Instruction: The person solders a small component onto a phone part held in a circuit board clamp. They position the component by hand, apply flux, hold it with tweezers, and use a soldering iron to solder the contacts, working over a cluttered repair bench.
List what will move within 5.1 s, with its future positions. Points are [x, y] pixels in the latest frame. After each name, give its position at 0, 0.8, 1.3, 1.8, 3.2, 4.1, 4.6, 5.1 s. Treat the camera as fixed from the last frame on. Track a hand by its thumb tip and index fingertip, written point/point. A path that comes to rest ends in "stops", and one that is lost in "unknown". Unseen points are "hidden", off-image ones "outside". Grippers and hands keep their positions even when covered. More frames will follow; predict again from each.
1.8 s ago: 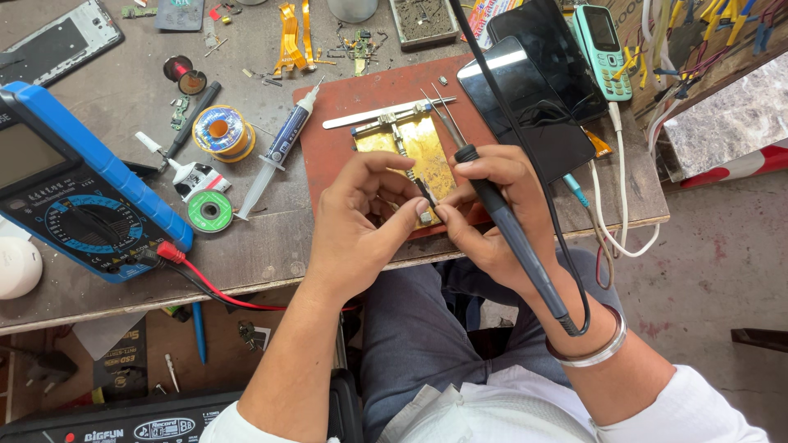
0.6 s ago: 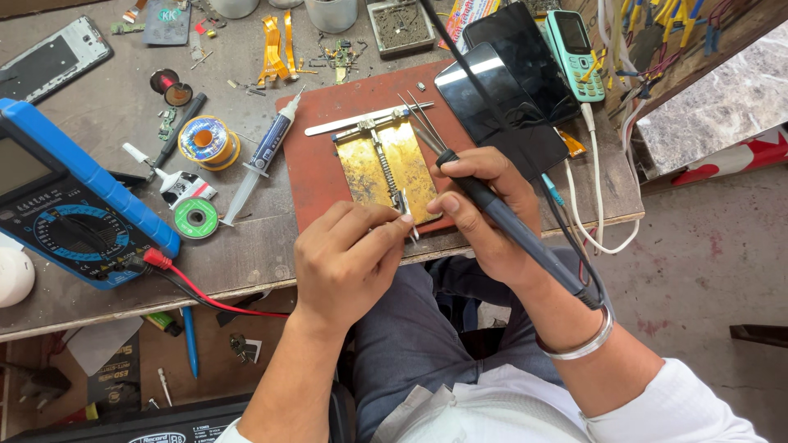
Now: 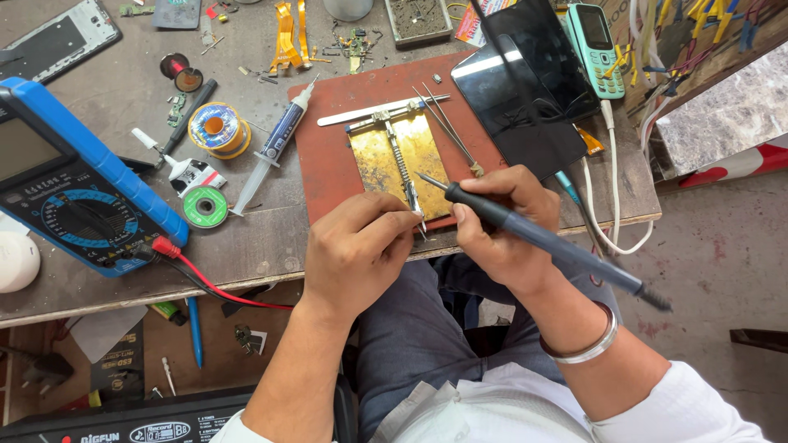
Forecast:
right hand: [460, 205]/[472, 185] [460, 198]/[471, 200] stops

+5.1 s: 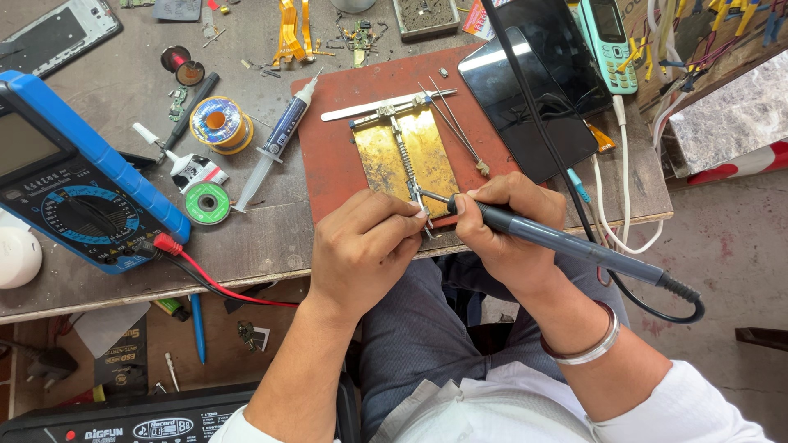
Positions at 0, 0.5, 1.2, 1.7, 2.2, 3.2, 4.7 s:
grey-blue soldering iron: [542, 235] [542, 236] [541, 237] [537, 241] stops

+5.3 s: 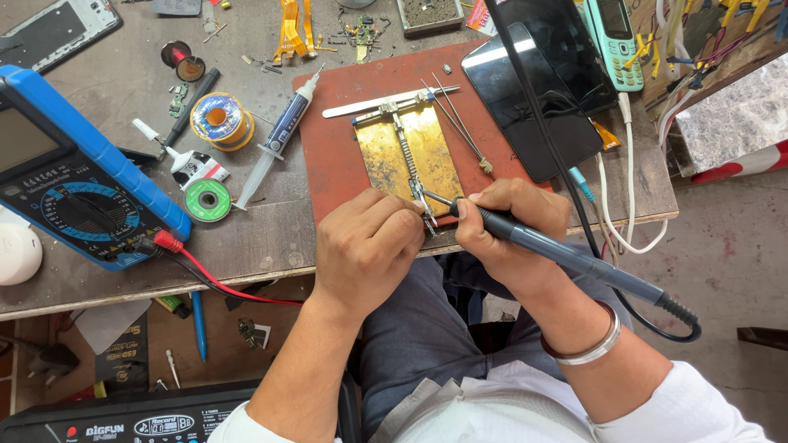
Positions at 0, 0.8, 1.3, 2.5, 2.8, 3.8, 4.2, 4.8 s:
grey-blue soldering iron: [543, 245] [543, 243] [542, 244] [527, 265] [548, 246] [541, 249] stops

